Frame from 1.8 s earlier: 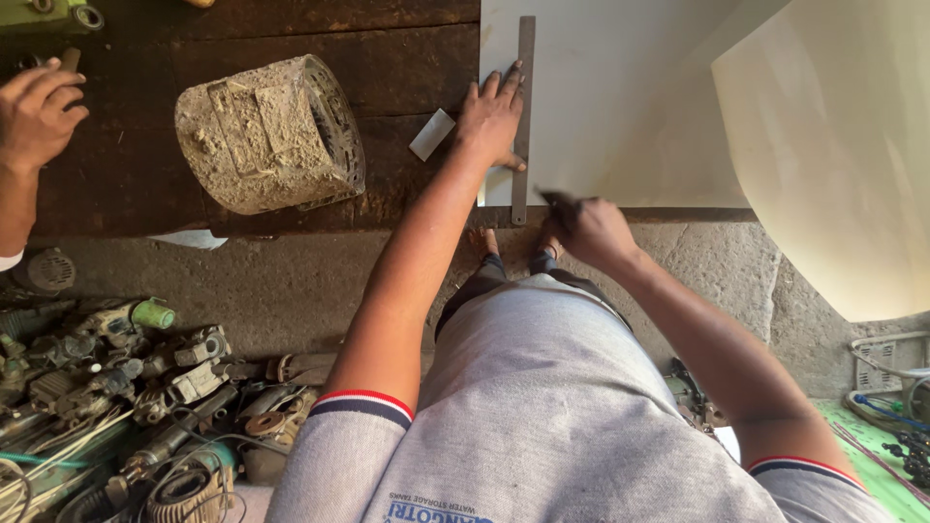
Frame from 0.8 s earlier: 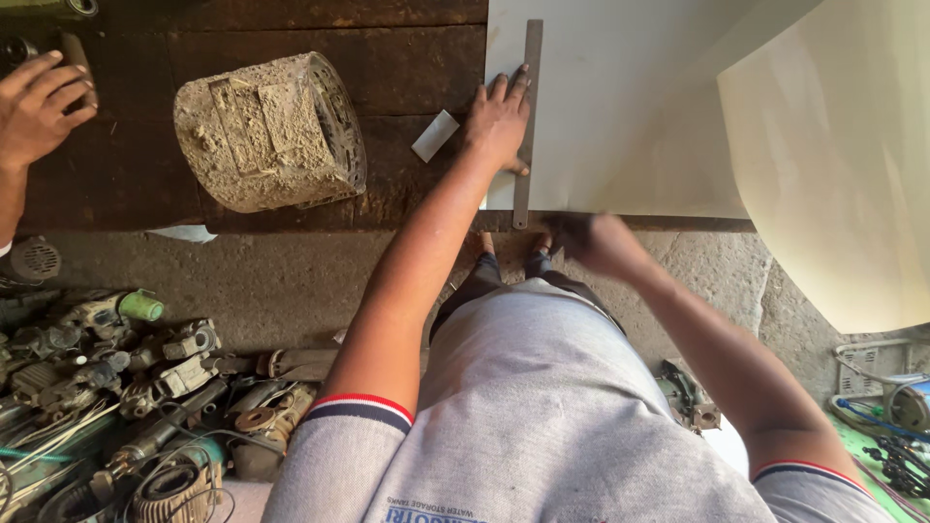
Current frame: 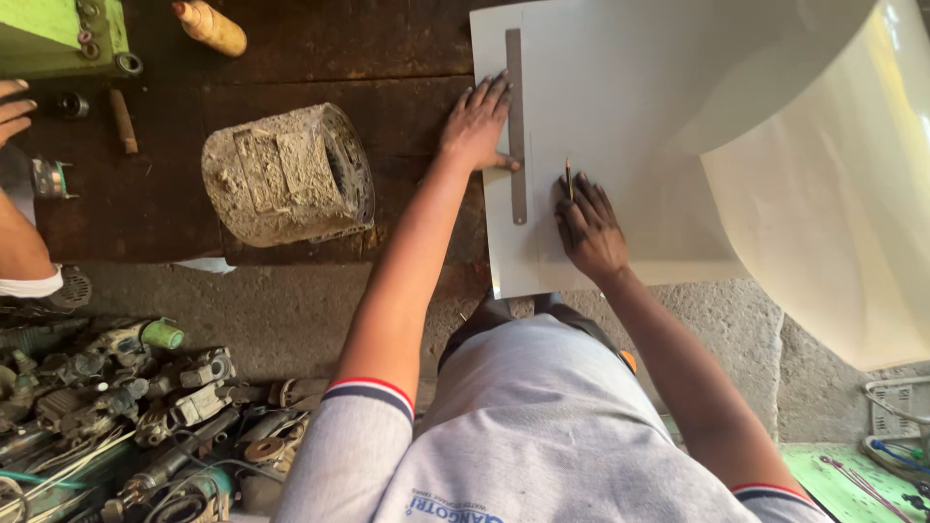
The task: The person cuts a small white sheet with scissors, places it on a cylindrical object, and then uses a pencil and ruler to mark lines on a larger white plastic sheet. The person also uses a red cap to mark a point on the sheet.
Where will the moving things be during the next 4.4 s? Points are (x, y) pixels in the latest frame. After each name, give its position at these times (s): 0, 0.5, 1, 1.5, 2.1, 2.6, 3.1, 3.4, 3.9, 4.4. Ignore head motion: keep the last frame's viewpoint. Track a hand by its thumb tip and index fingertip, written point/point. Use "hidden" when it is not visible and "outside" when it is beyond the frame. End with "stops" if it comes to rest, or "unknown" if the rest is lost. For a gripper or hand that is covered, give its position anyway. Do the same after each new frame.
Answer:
steel ruler: (516, 126) (521, 100) (522, 95) (521, 97) (522, 95) (522, 95) (522, 94) (523, 94) (514, 99) (514, 95)
pencil: (570, 180) (544, 193) (539, 191) (541, 190) (542, 189) (542, 188) (541, 187) (543, 187) (537, 110) (530, 140)
left hand: (515, 171)/(507, 86) (517, 150)/(511, 57) (517, 150)/(511, 60) (522, 152)/(511, 60) (523, 151)/(512, 59) (523, 151)/(511, 59) (522, 152)/(513, 57) (521, 151)/(513, 57) (510, 152)/(506, 64) (507, 147)/(506, 64)
right hand: (560, 216)/(563, 207) (557, 222)/(544, 212) (553, 221)/(541, 212) (551, 221)/(543, 209) (551, 220)/(544, 209) (553, 221)/(544, 209) (552, 223)/(542, 208) (553, 222)/(541, 202) (543, 146)/(540, 104) (538, 164)/(530, 122)

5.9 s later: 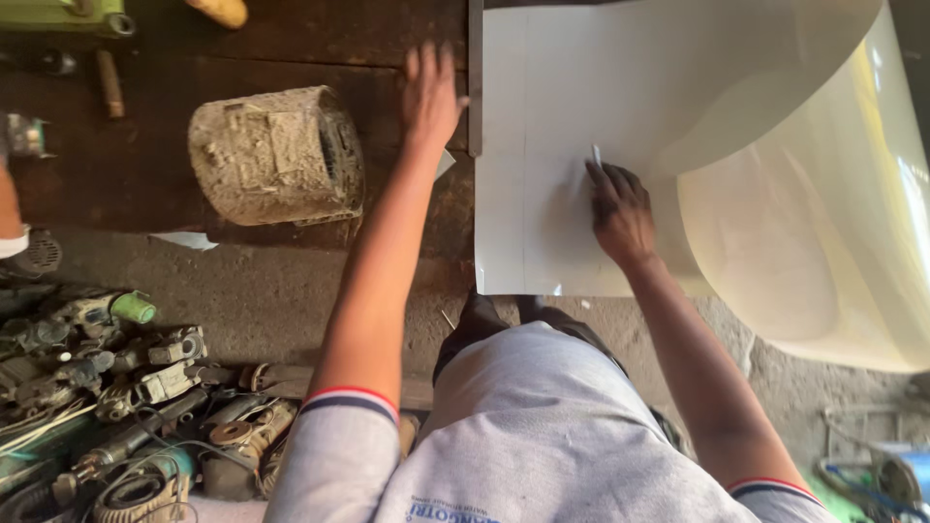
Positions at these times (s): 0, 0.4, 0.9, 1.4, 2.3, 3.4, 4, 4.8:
steel ruler: (475, 67) (453, 67) stops
pencil: (597, 160) (600, 161) (579, 183) (579, 183) (580, 180) (557, 48) (600, 165) (586, 169)
small white sheet piece: (445, 164) (442, 181) (537, 131) (524, 58) (521, 39) (524, 35) (529, 90) (527, 152)
left hand: (468, 110)/(444, 53) (428, 173)/(412, 149) (508, 132)/(512, 113) (537, 106)/(519, 71) (538, 95)/(521, 58) (541, 100)/(533, 42) (540, 149)/(527, 106) (540, 181)/(526, 142)
right hand: (596, 194)/(591, 163) (600, 193)/(594, 170) (583, 215)/(573, 190) (583, 212)/(572, 190) (584, 208)/(574, 186) (561, 42)/(556, 44) (608, 164)/(605, 149) (581, 194)/(584, 171)

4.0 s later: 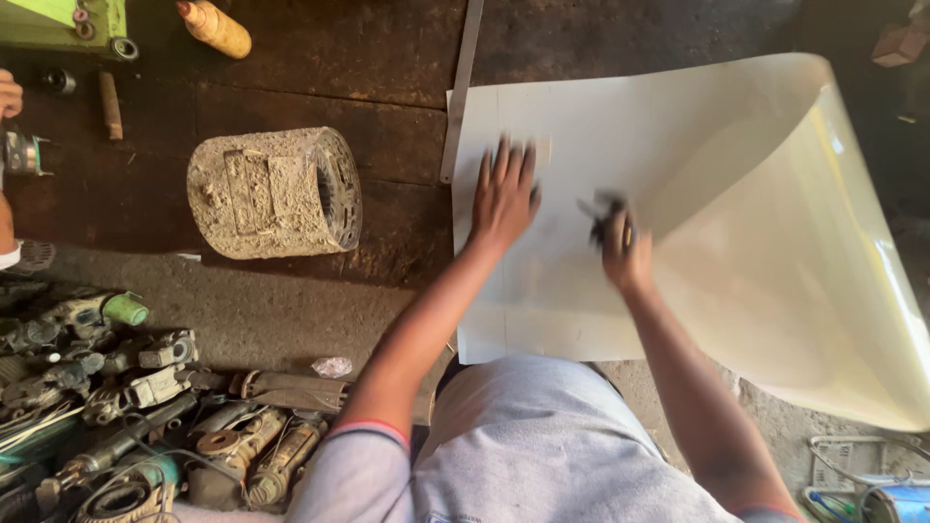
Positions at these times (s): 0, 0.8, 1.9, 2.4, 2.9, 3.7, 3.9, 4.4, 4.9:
pencil: (599, 216) (584, 221) (579, 225) (562, 198) (571, 221) (583, 210) stops
large white plastic sheet: (673, 224) (677, 233) (673, 248) (673, 248) (673, 248) (651, 217) (650, 220) (647, 236) (647, 236)
small white sheet piece: (530, 150) (526, 186) (520, 178) (530, 180) (523, 179) (505, 254) stops
left hand: (539, 191)/(529, 149) (537, 223)/(525, 185) (535, 223)/(519, 179) (539, 218)/(539, 168) (535, 220)/(534, 174) (517, 294)/(515, 258) stops
right hand: (606, 217)/(604, 200) (578, 245)/(582, 223) (575, 237)/(575, 222) (557, 198)/(558, 186) (563, 224)/(563, 215) (578, 211)/(580, 197) stops

